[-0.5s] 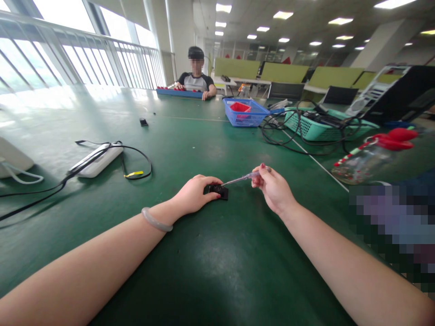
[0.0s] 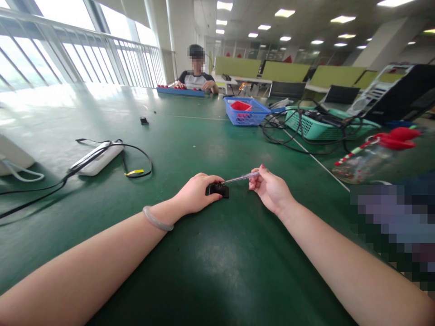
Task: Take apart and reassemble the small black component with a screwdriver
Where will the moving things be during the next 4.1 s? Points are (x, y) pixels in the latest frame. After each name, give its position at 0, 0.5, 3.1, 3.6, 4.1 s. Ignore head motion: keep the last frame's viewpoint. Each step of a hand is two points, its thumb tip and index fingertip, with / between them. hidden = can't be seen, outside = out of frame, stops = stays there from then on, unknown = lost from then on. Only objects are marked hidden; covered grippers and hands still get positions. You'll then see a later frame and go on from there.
clear-handled screwdriver: (244, 177) (244, 177) (245, 185) (246, 185) (255, 192)
right hand: (260, 163)/(254, 172) (259, 163)/(254, 172) (249, 180)/(248, 186) (250, 181)/(248, 185) (261, 184)/(257, 191)

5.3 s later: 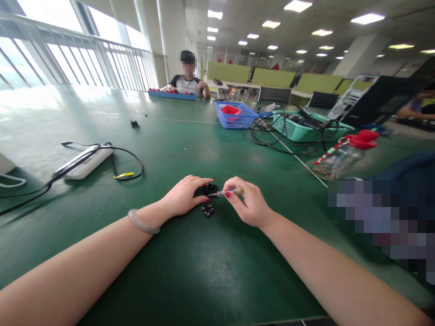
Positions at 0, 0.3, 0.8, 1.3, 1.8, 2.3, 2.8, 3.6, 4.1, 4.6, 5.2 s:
clear-handled screwdriver: (225, 193) (240, 180) (241, 176) (232, 183) (244, 170) (244, 178) stops
black component base plate: (210, 192) (210, 192) (211, 186) (211, 186) (198, 182) (183, 191) (150, 197) (89, 209) (71, 214) (73, 224) (73, 224)
small black insert with metal terminals: (208, 210) (208, 210) (208, 210) (208, 210) (208, 210) (206, 210) (167, 205) (109, 198) (90, 204) (83, 192) (97, 187)
black square housing: (211, 187) (211, 188) (211, 183) (211, 189) (211, 190) (213, 189) (184, 192) (96, 203) (84, 213) (74, 232) (74, 232)
left hand: (209, 198)/(213, 180) (209, 197)/(213, 180) (208, 191)/(214, 175) (208, 190)/(214, 176) (195, 182)/(200, 177) (218, 217)/(225, 193) (198, 218)/(208, 210) (110, 209)/(110, 181) (95, 212)/(96, 193) (85, 199)/(82, 187) (96, 194)/(97, 181)
right hand: (225, 192)/(226, 194) (246, 175)/(242, 179) (251, 172)/(245, 176) (242, 173)/(239, 179) (259, 161)/(254, 166) (262, 157)/(257, 169) (260, 157)/(256, 169) stops

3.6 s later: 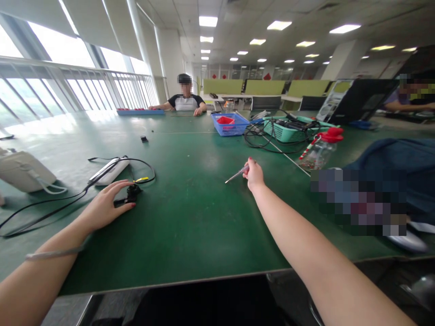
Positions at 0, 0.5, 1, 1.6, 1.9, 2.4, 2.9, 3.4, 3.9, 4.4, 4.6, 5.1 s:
black component base plate: (122, 201) (110, 205) (112, 212) (112, 212) (112, 212) (112, 212) (112, 212) (112, 212) (100, 205) (121, 196) (121, 198) (125, 196)
small black insert with metal terminals: (132, 197) (118, 202) (114, 192) (123, 189) (123, 190) (119, 186) (124, 190) hidden hidden hidden hidden hidden
left hand: (135, 203)/(133, 183) (123, 206)/(122, 194) (117, 196)/(114, 188) (124, 192)/(123, 184) (124, 191)/(124, 185) (121, 189)/(120, 179) (126, 191)/(125, 183) (121, 194)/(125, 192) (108, 204)/(108, 196) (125, 199)/(128, 187) (126, 201)/(129, 188) (131, 200)/(131, 189)

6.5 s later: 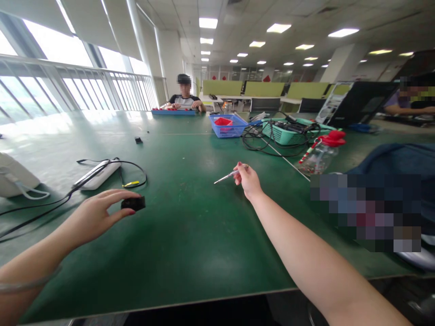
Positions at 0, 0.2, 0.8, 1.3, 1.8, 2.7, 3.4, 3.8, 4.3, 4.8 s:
black component base plate: (133, 204) (182, 203) (209, 198) stops
left hand: (135, 209)/(139, 195) (185, 209)/(191, 198) (214, 203)/(218, 187) (211, 205)/(209, 190) (212, 203)/(209, 193) (212, 203)/(209, 193) (212, 203)/(210, 193) (212, 203)/(210, 193) (212, 203)/(210, 193) (209, 200)/(212, 190)
right hand: (239, 162)/(236, 170) (229, 169)/(231, 176) (223, 171)/(222, 174) (232, 167)/(233, 174) (224, 173)/(226, 181) (220, 174)/(230, 152) (229, 166)/(233, 153) (228, 168)/(232, 163) (232, 174)/(234, 167) (235, 169)/(236, 163)

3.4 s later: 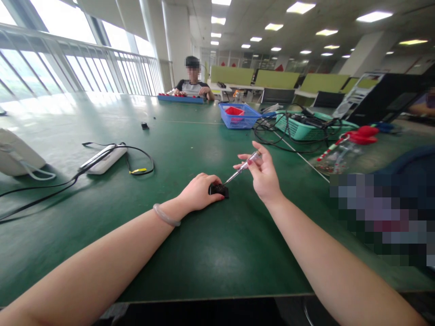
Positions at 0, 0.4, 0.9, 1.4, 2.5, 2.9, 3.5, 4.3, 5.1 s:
clear-handled screwdriver: (243, 168) (241, 171) (240, 173) (245, 176) (242, 169) (244, 170) (236, 178) (230, 180) (248, 167)
black component base plate: (218, 190) (219, 191) (219, 191) (220, 189) (220, 189) (220, 189) (219, 188) (220, 188) (221, 180)
left hand: (224, 197)/(221, 186) (224, 197)/(222, 187) (225, 197)/(222, 187) (220, 193)/(224, 183) (217, 192)/(224, 181) (219, 193)/(223, 181) (219, 195)/(223, 182) (220, 194)/(223, 183) (218, 185)/(226, 172)
right hand: (248, 159)/(253, 144) (245, 161)/(248, 155) (246, 167)/(249, 160) (251, 162)/(252, 156) (242, 164)/(246, 155) (248, 165)/(248, 155) (240, 172)/(237, 168) (232, 179)/(229, 168) (258, 158)/(262, 153)

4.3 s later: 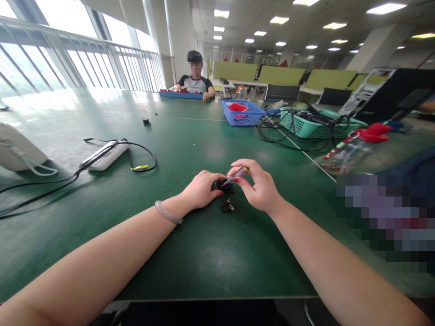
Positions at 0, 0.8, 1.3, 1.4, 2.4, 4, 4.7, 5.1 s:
clear-handled screwdriver: (234, 177) (252, 165) (260, 170) (260, 171) (254, 174) stops
black component base plate: (222, 186) (224, 178) (211, 179) (212, 180) (187, 199) hidden hidden (79, 214)
small black insert with metal terminals: (228, 206) (228, 206) (228, 206) (228, 206) hidden (116, 208) hidden hidden
black square housing: hidden (224, 186) (224, 186) (224, 186) (219, 194) hidden (88, 215) (88, 215)
left hand: (222, 192)/(226, 180) (220, 182)/(229, 170) (212, 181)/(217, 174) (217, 181)/(219, 175) (228, 212)/(232, 202) (115, 212)/(125, 201) unknown
right hand: (236, 176)/(233, 166) (263, 155)/(267, 150) (267, 157)/(271, 150) (266, 158)/(269, 151) (260, 161)/(261, 154) stops

